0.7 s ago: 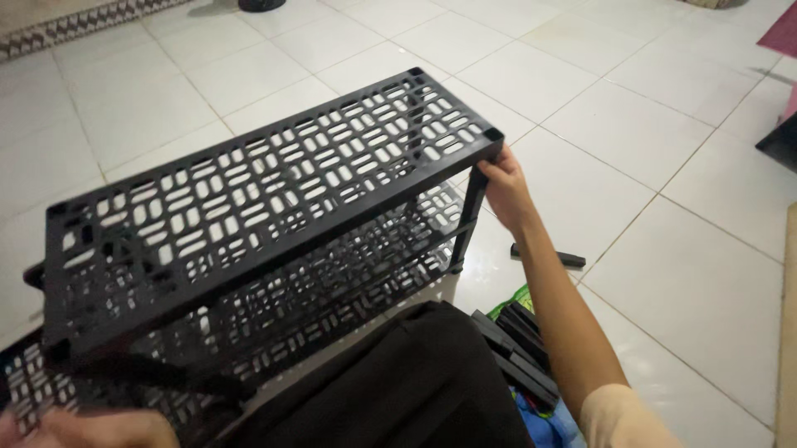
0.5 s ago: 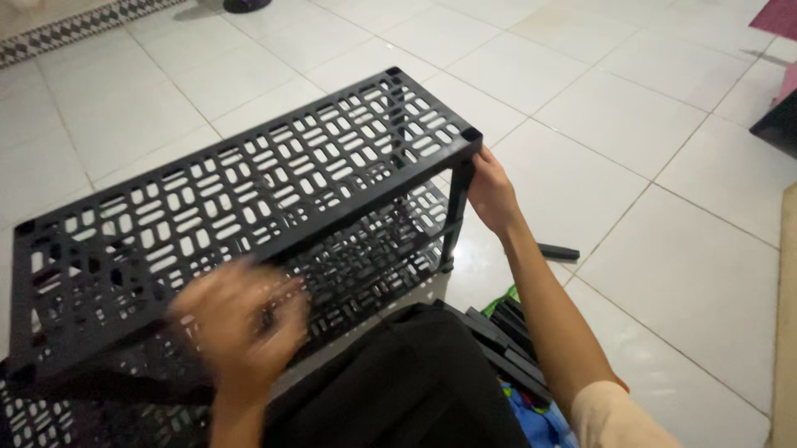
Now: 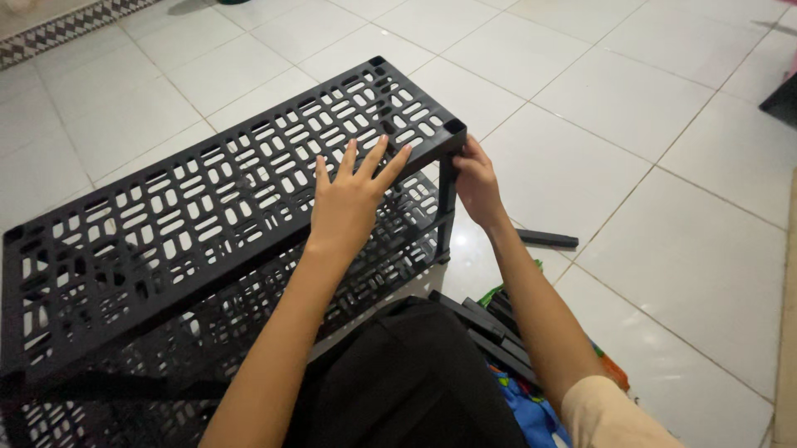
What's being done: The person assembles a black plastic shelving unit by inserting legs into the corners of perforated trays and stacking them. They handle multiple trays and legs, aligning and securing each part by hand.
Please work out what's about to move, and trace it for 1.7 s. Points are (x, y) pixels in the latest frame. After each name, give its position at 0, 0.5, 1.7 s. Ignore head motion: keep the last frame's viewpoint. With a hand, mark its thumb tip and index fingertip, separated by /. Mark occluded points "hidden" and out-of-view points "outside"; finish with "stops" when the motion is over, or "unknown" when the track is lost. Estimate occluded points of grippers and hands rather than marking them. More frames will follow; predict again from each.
black plastic shelving unit: (243, 217) (232, 225) (239, 185)
left hand: (364, 191)/(407, 144) (368, 214)/(386, 157) (158, 276)/(146, 260)
right hand: (454, 160)/(453, 134) (441, 172)/(473, 158) (300, 223)/(293, 192)

